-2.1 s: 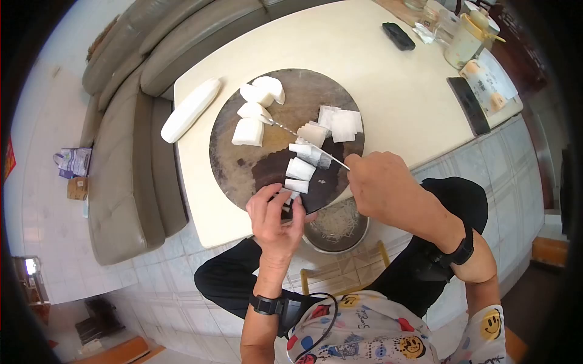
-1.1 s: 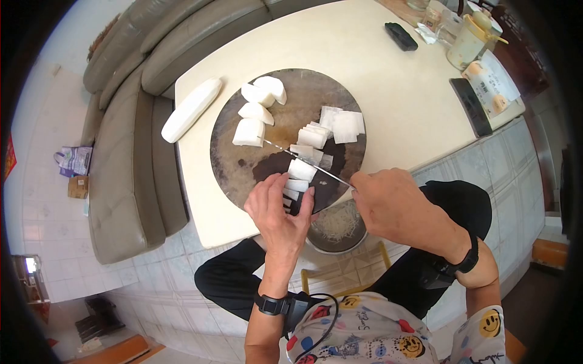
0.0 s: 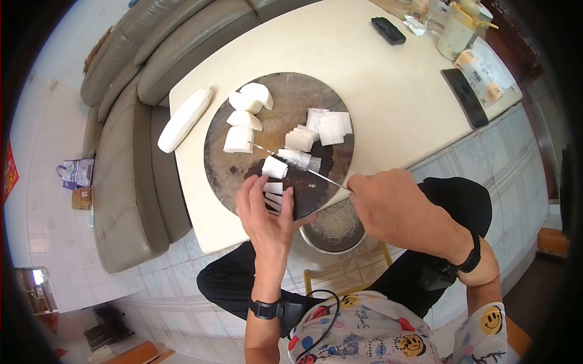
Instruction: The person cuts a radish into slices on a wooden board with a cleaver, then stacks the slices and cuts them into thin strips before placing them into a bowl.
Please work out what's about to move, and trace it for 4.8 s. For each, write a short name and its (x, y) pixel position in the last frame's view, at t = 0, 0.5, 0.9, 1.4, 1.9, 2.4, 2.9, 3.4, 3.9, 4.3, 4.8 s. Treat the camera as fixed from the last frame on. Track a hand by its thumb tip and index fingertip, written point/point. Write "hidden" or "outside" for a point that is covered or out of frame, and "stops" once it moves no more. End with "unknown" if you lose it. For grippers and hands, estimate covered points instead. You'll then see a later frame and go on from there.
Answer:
steel cleaver: (305, 169) (289, 193) (300, 168) (294, 193) (296, 194) (306, 184) (292, 196) (273, 189) (263, 186) (270, 194) (256, 186)
stack of radish slices cut into strips: (273, 196) (277, 198) (278, 197) (279, 203) (280, 199) (281, 196) (282, 182) (284, 180) (286, 180) (289, 183) (284, 180)
left hand: (287, 192)/(265, 177) (285, 199)/(275, 192) (288, 194)/(274, 187) (289, 203)/(280, 197) (288, 204)/(283, 196) (288, 201)/(275, 192) (286, 205)/(285, 196) (290, 203)/(286, 193) (291, 203)/(286, 197) (287, 205)/(285, 194) (291, 207)/(285, 201)
right hand: (356, 199)/(363, 197) (347, 224)/(348, 215) (356, 199)/(359, 190) (360, 224)/(360, 215) (365, 227)/(362, 217) (371, 217)/(371, 210) (361, 220)/(356, 206) (342, 215)/(335, 203) (321, 211)/(318, 201) (334, 218)/(332, 212) (314, 212)/(309, 201)

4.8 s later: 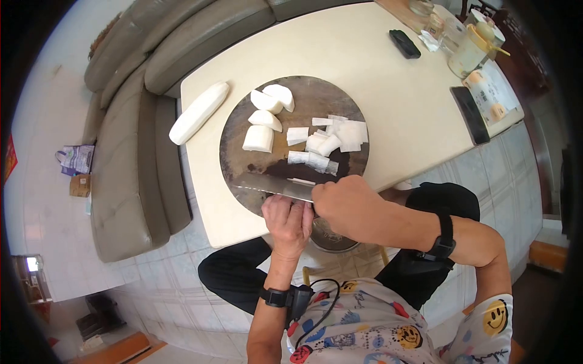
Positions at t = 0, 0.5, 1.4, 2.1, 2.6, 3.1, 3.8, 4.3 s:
steel cleaver: (278, 187) (279, 192) (282, 194) (289, 196) (283, 187) (284, 191) (286, 189) (290, 192)
right hand: (331, 214)/(328, 203) (331, 222)/(331, 214) (341, 219)/(336, 210) (345, 223)/(346, 219) (335, 217)/(334, 207) (337, 215)/(333, 206) (340, 214)/(337, 206) (343, 212)/(343, 204)

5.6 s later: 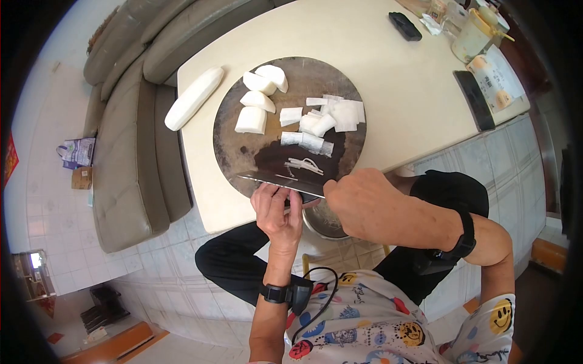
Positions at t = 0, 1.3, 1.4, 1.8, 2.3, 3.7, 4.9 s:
steel cleaver: (284, 184) (268, 184) (272, 185) (268, 178) (267, 184) (277, 175) (276, 177)
stack of radish slices cut into strips: (299, 169) (298, 171) (297, 171) (294, 172) (293, 174) (292, 174) (289, 179)
right hand: (346, 211)/(343, 201) (324, 213)/(323, 205) (332, 218)/(333, 214) (321, 209)/(320, 200) (323, 213)/(320, 205) (320, 210)/(331, 200) (326, 205)/(333, 200)

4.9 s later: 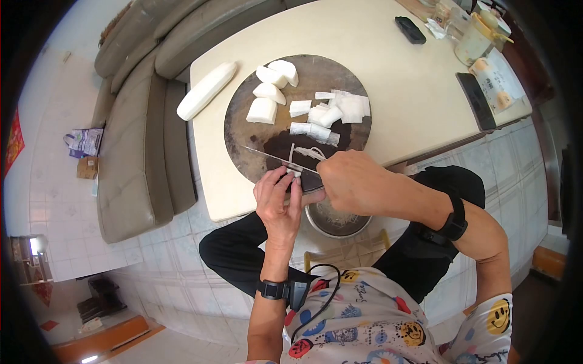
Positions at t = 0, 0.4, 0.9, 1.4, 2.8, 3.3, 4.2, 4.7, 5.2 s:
steel cleaver: (285, 161) (288, 165) (280, 169) (269, 152) (283, 161) (272, 151) (283, 173) (279, 180) (267, 158)
left hand: (295, 183)/(291, 175) (296, 180)/(293, 175) (295, 184)/(291, 180) (296, 184)/(293, 177) (294, 182)/(292, 176) (295, 184)/(293, 175) (291, 190)/(291, 182) (291, 195)/(289, 186) (289, 191)/(287, 182)
right hand: (332, 190)/(338, 185) (342, 193)/(341, 188) (332, 205)/(330, 194) (309, 189)/(313, 181) (331, 193)/(336, 190) (311, 187)/(319, 180) (341, 201)/(340, 195) (336, 206)/(333, 197) (312, 189)/(318, 183)

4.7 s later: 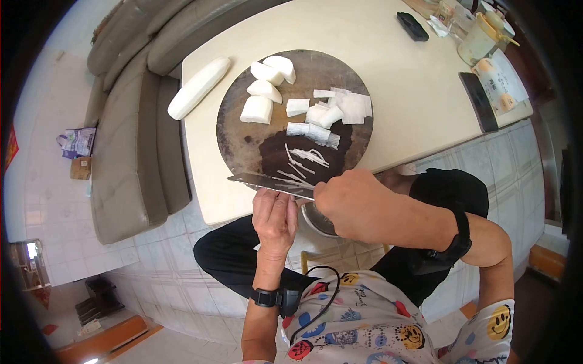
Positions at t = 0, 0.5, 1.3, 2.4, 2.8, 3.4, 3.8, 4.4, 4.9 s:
steel cleaver: (275, 186) (263, 163) (290, 146) (312, 233) (319, 223) (417, 194) (409, 187) (408, 189) (413, 185)
stack of radish slices cut into strips: (300, 168) (292, 162) (288, 184) (283, 216) (302, 229) hidden hidden hidden hidden
left hand: (288, 200)/(286, 191) (286, 195)/(283, 187) (263, 171)/(273, 157) (256, 200)/(272, 193) (281, 209)/(286, 204) (313, 204)/(320, 203) (319, 215)/(318, 207) (332, 212)/(335, 204) (301, 143)/(300, 124)
right hand: (337, 213)/(333, 204) (311, 196)/(317, 189) (323, 187)/(332, 198) (351, 253)/(347, 244) (349, 254)/(360, 252) (436, 247)/(430, 251) (429, 249)/(419, 224) (428, 248)/(412, 237) (431, 242)/(421, 250)

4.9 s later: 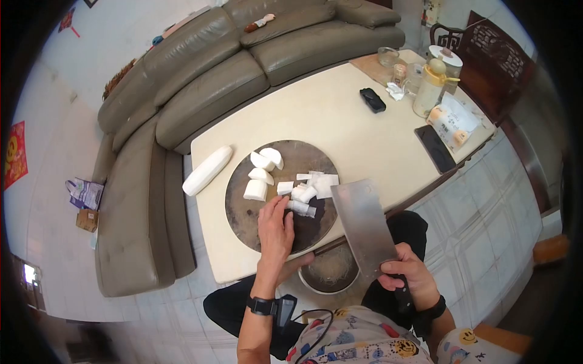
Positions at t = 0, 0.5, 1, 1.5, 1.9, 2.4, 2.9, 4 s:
thin radish slice: (291, 205) (284, 231) (287, 239) stops
thin radish slice: (301, 208) (301, 208) (301, 208) (299, 208) (290, 220) (289, 230) hidden (287, 229)
thin radish slice: (311, 212) (311, 212) (311, 212) (311, 212) (311, 212) (311, 212) (308, 210) (290, 216)
left hand: (289, 214)/(287, 201) (279, 233)/(280, 225) (287, 229)/(286, 215) (306, 212)/(292, 199) (280, 214)/(282, 210) (282, 226)/(285, 221) (309, 214)/(298, 207) (285, 214)/(286, 208)

